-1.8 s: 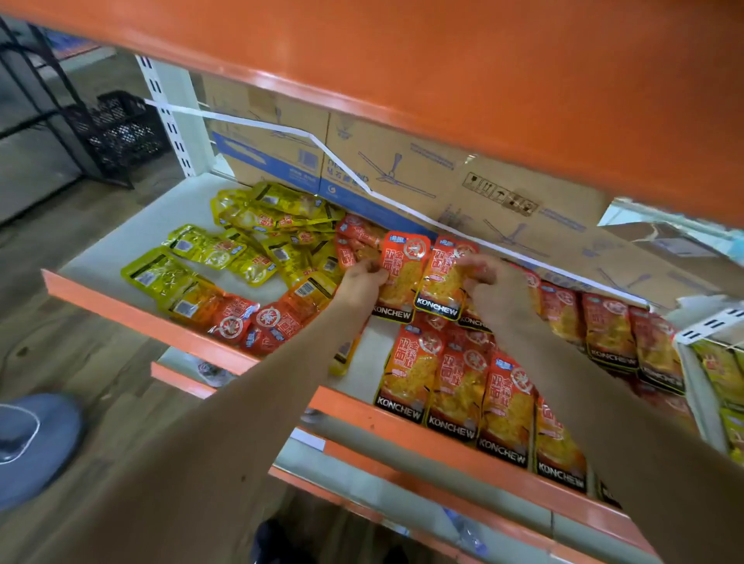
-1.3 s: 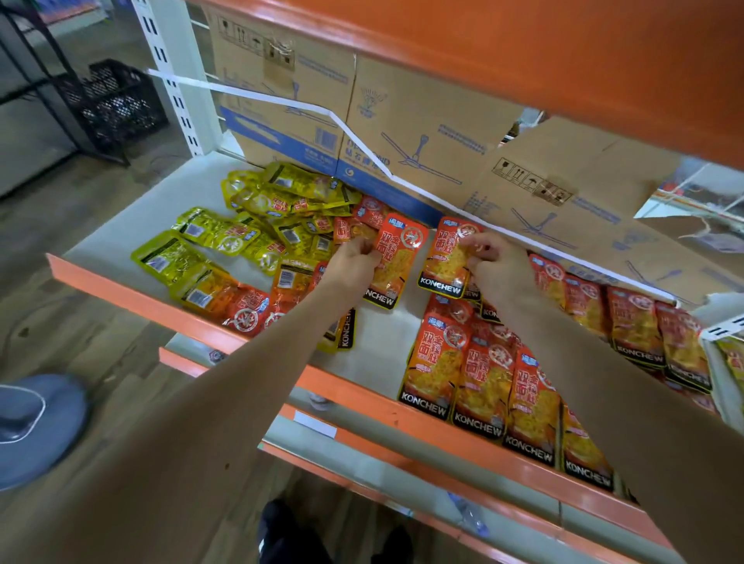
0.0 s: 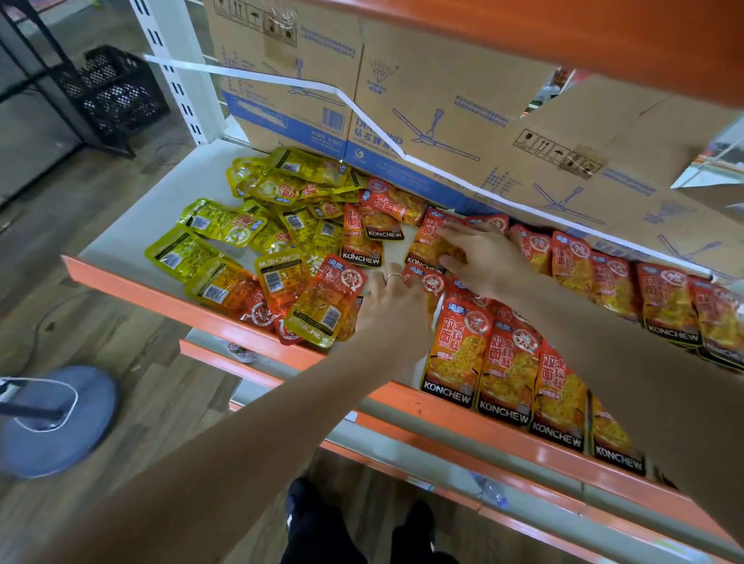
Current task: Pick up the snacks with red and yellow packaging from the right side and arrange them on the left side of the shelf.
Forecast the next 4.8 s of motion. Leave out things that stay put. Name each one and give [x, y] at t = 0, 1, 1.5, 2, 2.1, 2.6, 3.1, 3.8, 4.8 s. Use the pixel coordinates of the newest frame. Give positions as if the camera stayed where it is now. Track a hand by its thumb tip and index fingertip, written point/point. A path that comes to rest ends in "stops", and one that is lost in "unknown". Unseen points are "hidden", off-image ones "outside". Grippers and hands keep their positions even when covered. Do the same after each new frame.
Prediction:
red KONCHEW snack packet: [423, 291] [434, 271] [436, 269] [445, 274] [444, 271] [443, 265] [444, 261] [445, 263] [449, 269]
red KONCHEW snack packet: [432, 241] [486, 253] [485, 253] [488, 250] [488, 249] [487, 250] [488, 248] [490, 249] [498, 253]
left hand: [420, 312]/[408, 280] [437, 285]/[438, 254] [442, 276]/[439, 246] [452, 279]/[448, 249] [447, 273]/[443, 246] [451, 271]/[442, 244] [440, 278]/[445, 252] [439, 281]/[445, 254] [473, 358]/[459, 310]
right hand: [442, 254]/[437, 222] [489, 264]/[474, 233] [481, 265]/[482, 226] [475, 266]/[479, 233] [476, 265]/[479, 232] [475, 263]/[481, 231] [478, 269]/[482, 236] [480, 271]/[478, 240] [519, 347]/[522, 291]

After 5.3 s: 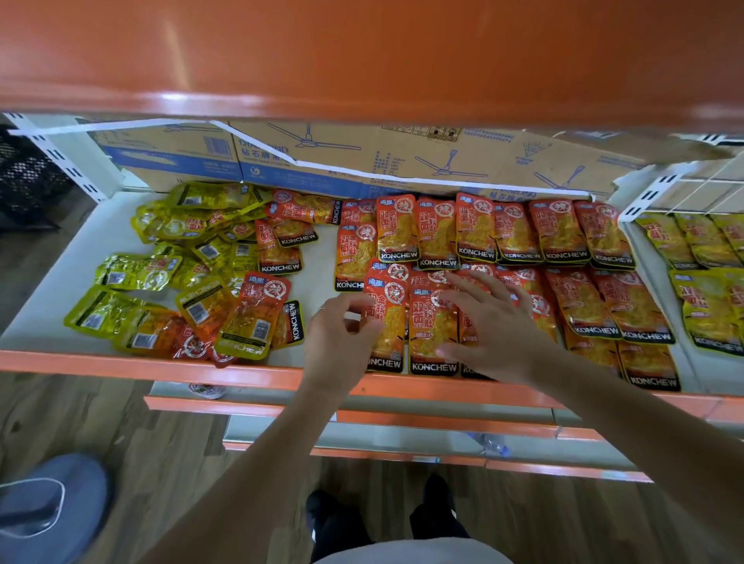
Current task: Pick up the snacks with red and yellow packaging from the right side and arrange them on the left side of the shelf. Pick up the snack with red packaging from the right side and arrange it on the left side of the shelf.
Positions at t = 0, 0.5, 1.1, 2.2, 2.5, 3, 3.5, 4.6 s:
red KONCHEW snack packet: [355, 256] [355, 256] [355, 256] [354, 248] [358, 250] [375, 250] [441, 288] hidden
red KONCHEW snack packet: [396, 228] [396, 228] [396, 228] [390, 253] [390, 255] [397, 257] [397, 257] hidden
red KONCHEW snack packet: [385, 326] [346, 324] [342, 311] [342, 336] [342, 336] [342, 336] [342, 336] hidden
red KONCHEW snack packet: [388, 274] [386, 301] [391, 326] [387, 329] [387, 329] [387, 329] [387, 329] hidden
left hand: [377, 320]/[372, 299] [333, 330]/[328, 321] [382, 346]/[384, 318] [375, 281]/[368, 247] [372, 276]/[367, 244] [412, 283]/[402, 243] [654, 339]/[600, 262] outside
right hand: [432, 345]/[436, 290] [388, 343]/[386, 286] [407, 310]/[399, 277] [390, 284]/[385, 251] [401, 267]/[395, 237] [454, 268]/[450, 224] [694, 339]/[662, 264] outside

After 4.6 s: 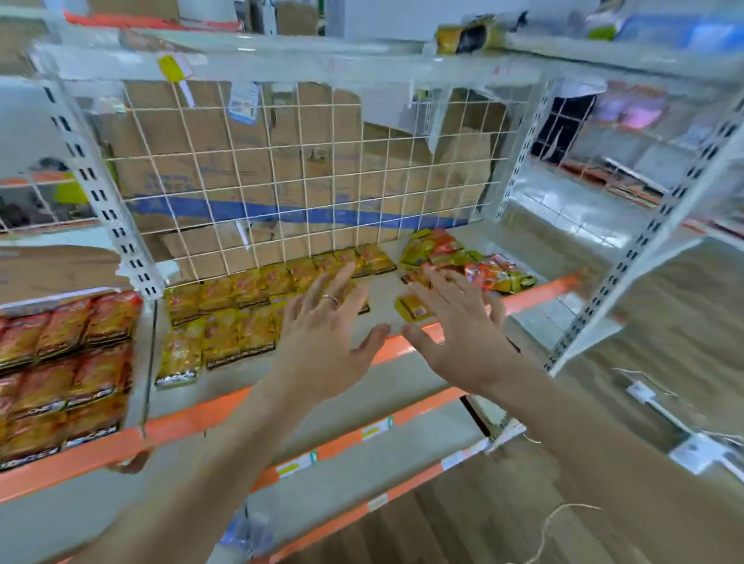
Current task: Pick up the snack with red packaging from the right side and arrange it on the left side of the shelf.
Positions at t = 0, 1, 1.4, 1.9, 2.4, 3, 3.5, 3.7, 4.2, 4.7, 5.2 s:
red KONCHEW snack packet: hidden [502, 257] [502, 257] [504, 262] [522, 227] [455, 231] [430, 241] [427, 244] [412, 235] [324, 264] [230, 394]
red KONCHEW snack packet: [442, 242] [442, 242] [442, 242] [442, 242] [442, 242] [442, 242] [442, 242] [442, 240] [463, 226] [369, 250] [288, 321]
left hand: [386, 325]/[368, 284] [483, 263]/[478, 242] [479, 246]/[474, 225] [499, 250]/[489, 233] [496, 227]/[489, 217] [441, 219]/[450, 225] [431, 234]/[430, 231] [429, 236]/[427, 234] [413, 229]/[410, 224] [324, 261]/[327, 250] [227, 376]/[232, 371]
right hand: [405, 323]/[406, 281] [503, 258]/[508, 239] [502, 241]/[505, 223] [518, 266]/[516, 256] [528, 228]/[529, 228] [477, 222]/[470, 225] [450, 236]/[462, 242] [448, 241]/[456, 246] [474, 204]/[455, 210] [375, 241]/[371, 218] [294, 306]/[288, 303]

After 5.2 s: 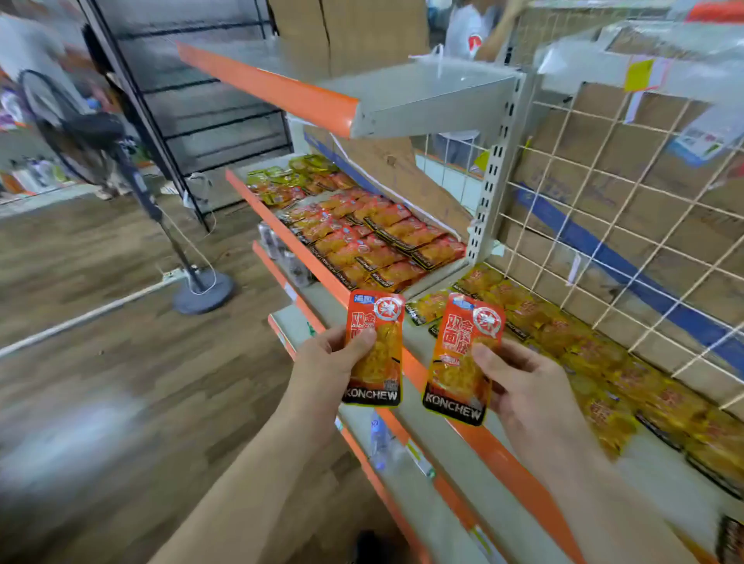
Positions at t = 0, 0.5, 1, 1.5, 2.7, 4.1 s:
red KONCHEW snack packet: [373, 348] [266, 341] [178, 263] [181, 225] [281, 193] [322, 226]
red KONCHEW snack packet: [464, 358] [340, 333] [237, 261] [234, 224] [304, 203] [356, 251]
left hand: [375, 334]/[381, 335] [261, 324]/[271, 331] [176, 272]/[179, 257] [175, 228]/[180, 219] [273, 203]/[278, 184] [317, 229]/[320, 221]
right hand: [469, 351]/[467, 343] [338, 321]/[331, 321] [241, 248]/[236, 245] [239, 218]/[233, 209] [308, 205]/[300, 192] [359, 252]/[368, 237]

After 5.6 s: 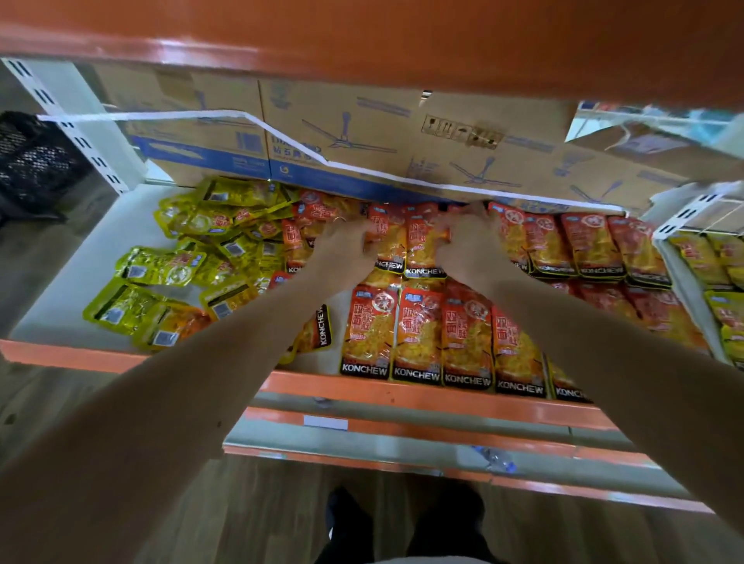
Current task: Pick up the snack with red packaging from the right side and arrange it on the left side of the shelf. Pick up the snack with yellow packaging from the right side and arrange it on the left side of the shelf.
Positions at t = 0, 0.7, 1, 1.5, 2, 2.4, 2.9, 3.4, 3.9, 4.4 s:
left hand: [376, 244]/[376, 229] [388, 250]/[391, 221] [394, 250]/[399, 218] [391, 255]/[399, 222] [389, 257]/[396, 224] [388, 261]/[398, 223] [371, 278]/[371, 270] [369, 286]/[374, 272] [374, 340]/[370, 281] [376, 315]/[366, 276]
right hand: [444, 242]/[437, 232] [418, 252]/[419, 217] [420, 255]/[422, 217] [419, 257]/[420, 221] [418, 257]/[419, 220] [417, 257]/[417, 219] [430, 278]/[421, 271] [424, 281]/[417, 274] [415, 342]/[419, 291] [414, 319]/[415, 279]

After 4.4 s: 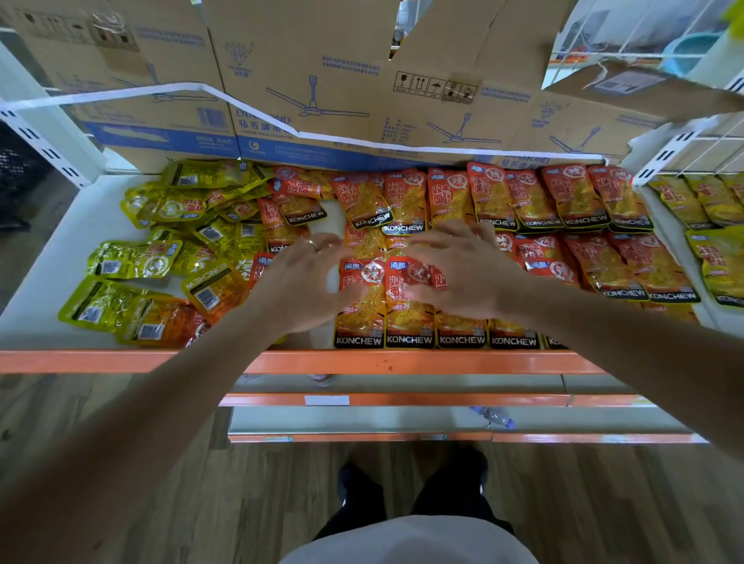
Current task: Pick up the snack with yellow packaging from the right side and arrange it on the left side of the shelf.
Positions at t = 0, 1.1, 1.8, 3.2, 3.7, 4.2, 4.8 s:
red KONCHEW snack packet: [364, 201] [366, 197] hidden hidden hidden hidden [381, 205]
yellow snack packet: [99, 305] [99, 305] [99, 305] [126, 306] [74, 261] [247, 265] [586, 282]
yellow snack packet: [133, 258] hidden hidden hidden [195, 232] [343, 269] outside
left hand: [365, 286]/[351, 248] [358, 219]/[364, 185] [172, 264]/[173, 230] [127, 328]/[106, 293] [73, 263]/[68, 268] [236, 263]/[247, 253] [680, 284]/[662, 263]
right hand: [404, 286]/[402, 246] [405, 219]/[397, 198] [225, 230]/[193, 202] unknown

